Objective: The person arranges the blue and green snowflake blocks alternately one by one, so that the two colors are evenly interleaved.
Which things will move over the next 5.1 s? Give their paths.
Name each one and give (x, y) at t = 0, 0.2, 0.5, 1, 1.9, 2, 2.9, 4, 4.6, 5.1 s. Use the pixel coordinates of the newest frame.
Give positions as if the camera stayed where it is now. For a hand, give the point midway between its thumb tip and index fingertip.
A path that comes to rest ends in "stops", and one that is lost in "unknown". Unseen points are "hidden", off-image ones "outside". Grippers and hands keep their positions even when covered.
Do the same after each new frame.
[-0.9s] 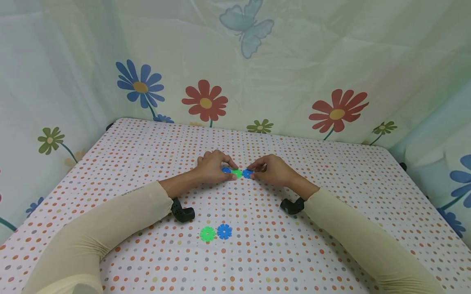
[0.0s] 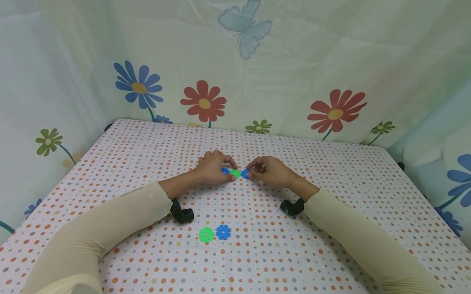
green snowflake block: (207, 235) (207, 235) (207, 235) (205, 236) (207, 239) (208, 242) (223, 268) (236, 262) (241, 235) (246, 221)
blue snowflake block: (224, 233) (224, 233) (224, 233) (224, 233) (224, 233) (224, 233) (224, 233) (224, 233) (229, 233) (234, 230)
right hand: (258, 172) (257, 173) (245, 191) (219, 238) (215, 242) (215, 245) (232, 272) (245, 264) (251, 236) (255, 225)

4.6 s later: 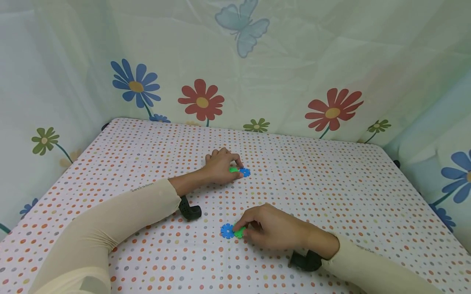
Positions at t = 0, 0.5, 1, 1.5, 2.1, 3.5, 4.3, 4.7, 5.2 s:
green snowflake block: (239, 233) (245, 219) (244, 219) (244, 224) (244, 223) (261, 174) (257, 172) stops
right hand: (249, 233) (253, 223) (252, 222) (253, 226) (252, 225) (272, 174) (269, 172) stops

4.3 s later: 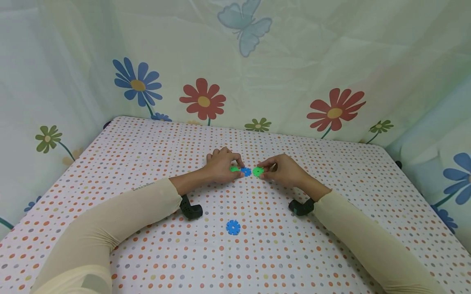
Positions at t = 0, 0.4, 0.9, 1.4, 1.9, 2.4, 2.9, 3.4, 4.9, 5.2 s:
left hand: (254, 171) (254, 172) (254, 171) (254, 171) (254, 171) (254, 172) (254, 171) (260, 171) (265, 172) (265, 172)
right hand: (270, 171) (269, 172) (268, 173) (268, 172) (268, 172) (270, 171) (260, 185) (244, 223) (243, 231) (244, 231)

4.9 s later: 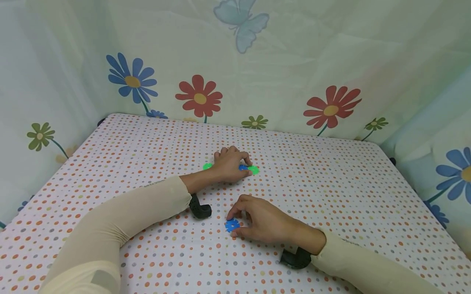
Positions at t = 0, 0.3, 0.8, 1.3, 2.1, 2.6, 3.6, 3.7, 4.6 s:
blue snowflake block: (233, 225) (234, 225) (233, 228) (233, 229) (234, 233) (234, 234) stops

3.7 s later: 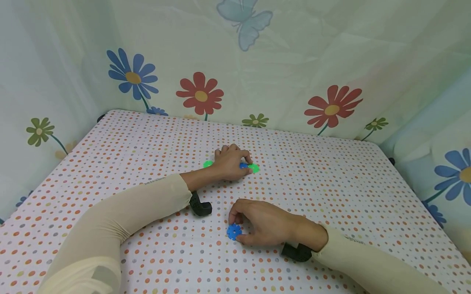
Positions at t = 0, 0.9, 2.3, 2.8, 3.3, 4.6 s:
blue snowflake block: (234, 232) (232, 234) (269, 171) (266, 167) stops
right hand: (244, 231) (241, 234) (280, 172) (277, 167) stops

